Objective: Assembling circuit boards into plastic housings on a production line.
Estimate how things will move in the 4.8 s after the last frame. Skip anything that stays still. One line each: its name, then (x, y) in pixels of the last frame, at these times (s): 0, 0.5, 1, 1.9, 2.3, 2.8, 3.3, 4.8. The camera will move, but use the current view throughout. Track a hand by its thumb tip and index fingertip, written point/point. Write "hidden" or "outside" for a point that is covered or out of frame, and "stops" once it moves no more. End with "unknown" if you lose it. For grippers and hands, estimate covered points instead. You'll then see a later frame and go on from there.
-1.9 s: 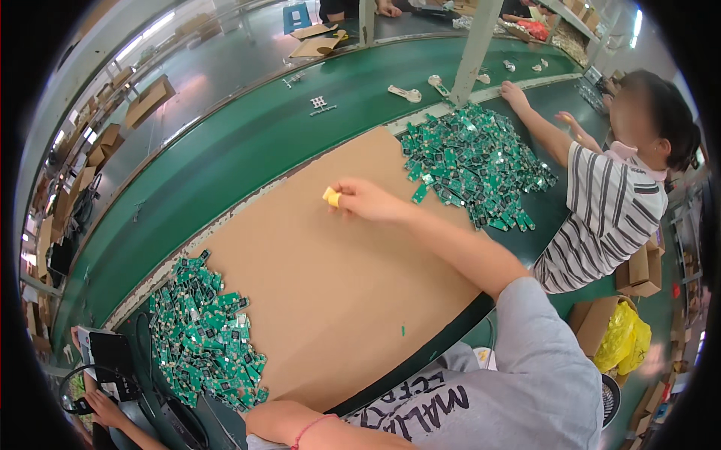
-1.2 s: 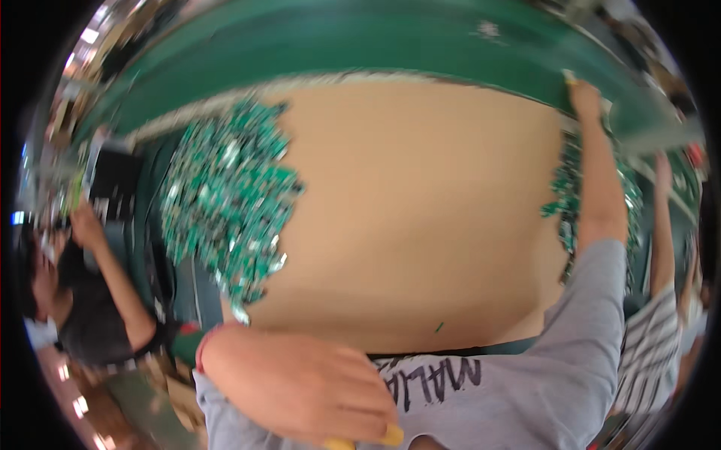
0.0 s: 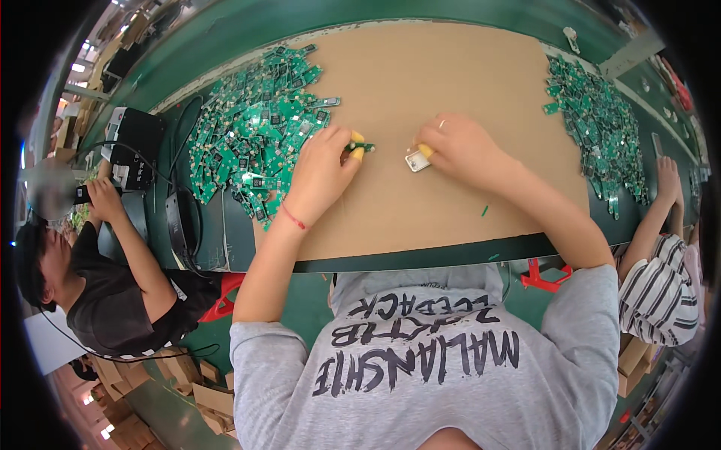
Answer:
white plastic fan housing: (419, 161) (450, 174) (464, 170) (462, 171) (465, 172) (466, 175) (468, 174) (411, 130)
small green circuit board: (362, 146) (416, 124) (428, 136) (434, 142) (439, 147) (436, 144) (443, 143) (428, 157)
left hand: (354, 154)/(353, 144) (415, 140)/(425, 115) (416, 149)/(432, 126) (416, 153)/(436, 123) (415, 158)/(439, 128) (417, 158)/(438, 125) (422, 158)/(439, 125) (416, 128)/(403, 85)
right hand: (430, 149)/(423, 145) (447, 144)/(436, 135) (448, 139)/(438, 149) (452, 144)/(438, 151) (457, 144)/(442, 155) (456, 140)/(437, 155) (459, 141)/(439, 152) (434, 150)/(428, 129)

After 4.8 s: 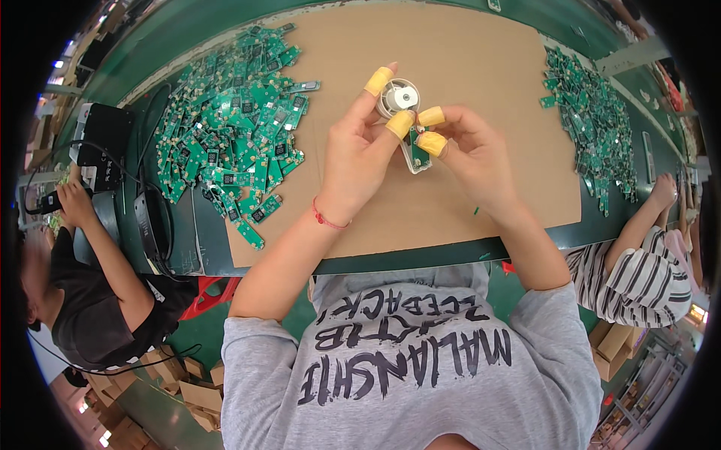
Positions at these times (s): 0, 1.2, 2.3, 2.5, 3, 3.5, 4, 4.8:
white plastic fan housing: (406, 121) outside outside stops
small green circuit board: (418, 148) hidden outside stops
white plastic fan housing: hidden (610, 43) (610, 43) (605, 38) (581, 15) (545, 27) (391, 114) (456, 160)
left hand: (407, 116)/(394, 68) (401, 132)/(392, 94) (358, 129)/(358, 104) (355, 139)/(355, 114) (367, 148)/(370, 129) (338, 102)/(341, 85) (400, 122)/(397, 68) (411, 123)/(413, 104)
right hand: (427, 142)/(420, 118) outside (573, 32)/(583, 36) (576, 34)/(594, 37) (563, 25)/(570, 24) (386, 123)/(373, 108) (418, 132)/(409, 122) (444, 134)/(430, 128)

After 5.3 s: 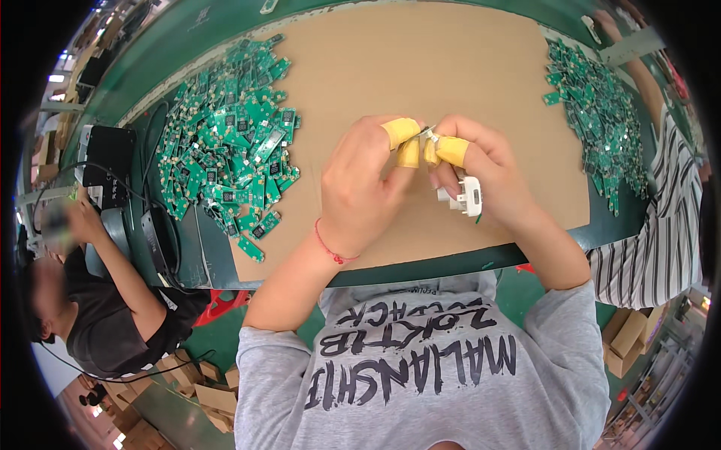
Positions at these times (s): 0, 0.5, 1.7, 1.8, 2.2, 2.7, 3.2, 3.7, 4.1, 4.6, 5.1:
white plastic fan housing: (463, 197) (461, 191) (432, 169) (425, 152) (430, 149) (402, 133) (411, 132) (408, 136) (399, 127) stops
small green circuit board: (424, 132) (430, 132) (424, 112) (439, 109) (433, 93) (436, 153) (420, 149) (423, 141) (408, 152) (405, 142) (408, 143)
left hand: (410, 147)/(410, 131) (410, 149)/(410, 140) (401, 127)/(426, 123) (400, 127)/(423, 110) (429, 142)/(419, 93) (402, 131)/(397, 73) (400, 128)/(398, 76) (408, 130)/(408, 87) (396, 120)/(395, 81) (385, 112)/(389, 78) (384, 115)/(391, 81)
right hand: (448, 145)/(431, 153) (447, 140)/(429, 155) (433, 141)/(441, 141) (439, 134)/(444, 131) (450, 115)/(441, 100) (441, 139)/(423, 115) (433, 137)/(424, 112) (437, 130)/(431, 105) (424, 148)/(419, 122) (419, 140)/(426, 114) (421, 139)/(417, 122)

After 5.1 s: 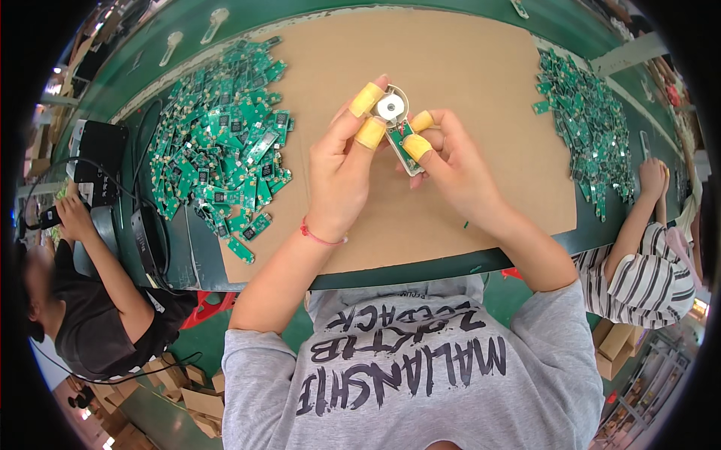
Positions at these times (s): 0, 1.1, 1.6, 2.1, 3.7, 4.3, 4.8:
white plastic fan housing: (399, 128) (410, 118) (391, 83) outside outside stops
small green circuit board: (403, 147) (411, 140) (399, 105) outside outside stops
white plastic fan housing: hidden hidden (595, 31) (595, 31) outside (380, 189) (394, 193)
small green circuit board: hidden hidden hidden hidden hidden (282, 114) (309, 117)
left hand: (378, 120)/(387, 87) (405, 144)/(387, 121) (373, 118)/(340, 83) (383, 137)/(366, 99) (363, 159)/(367, 146) (279, 124)/(277, 110) (299, 121)/(309, 104)
right hand: (413, 145)/(410, 127) (411, 145)/(400, 135) (399, 94)/(385, 103) outside (476, 7)/outside (417, 172)/(406, 169) (414, 170)/(405, 162)

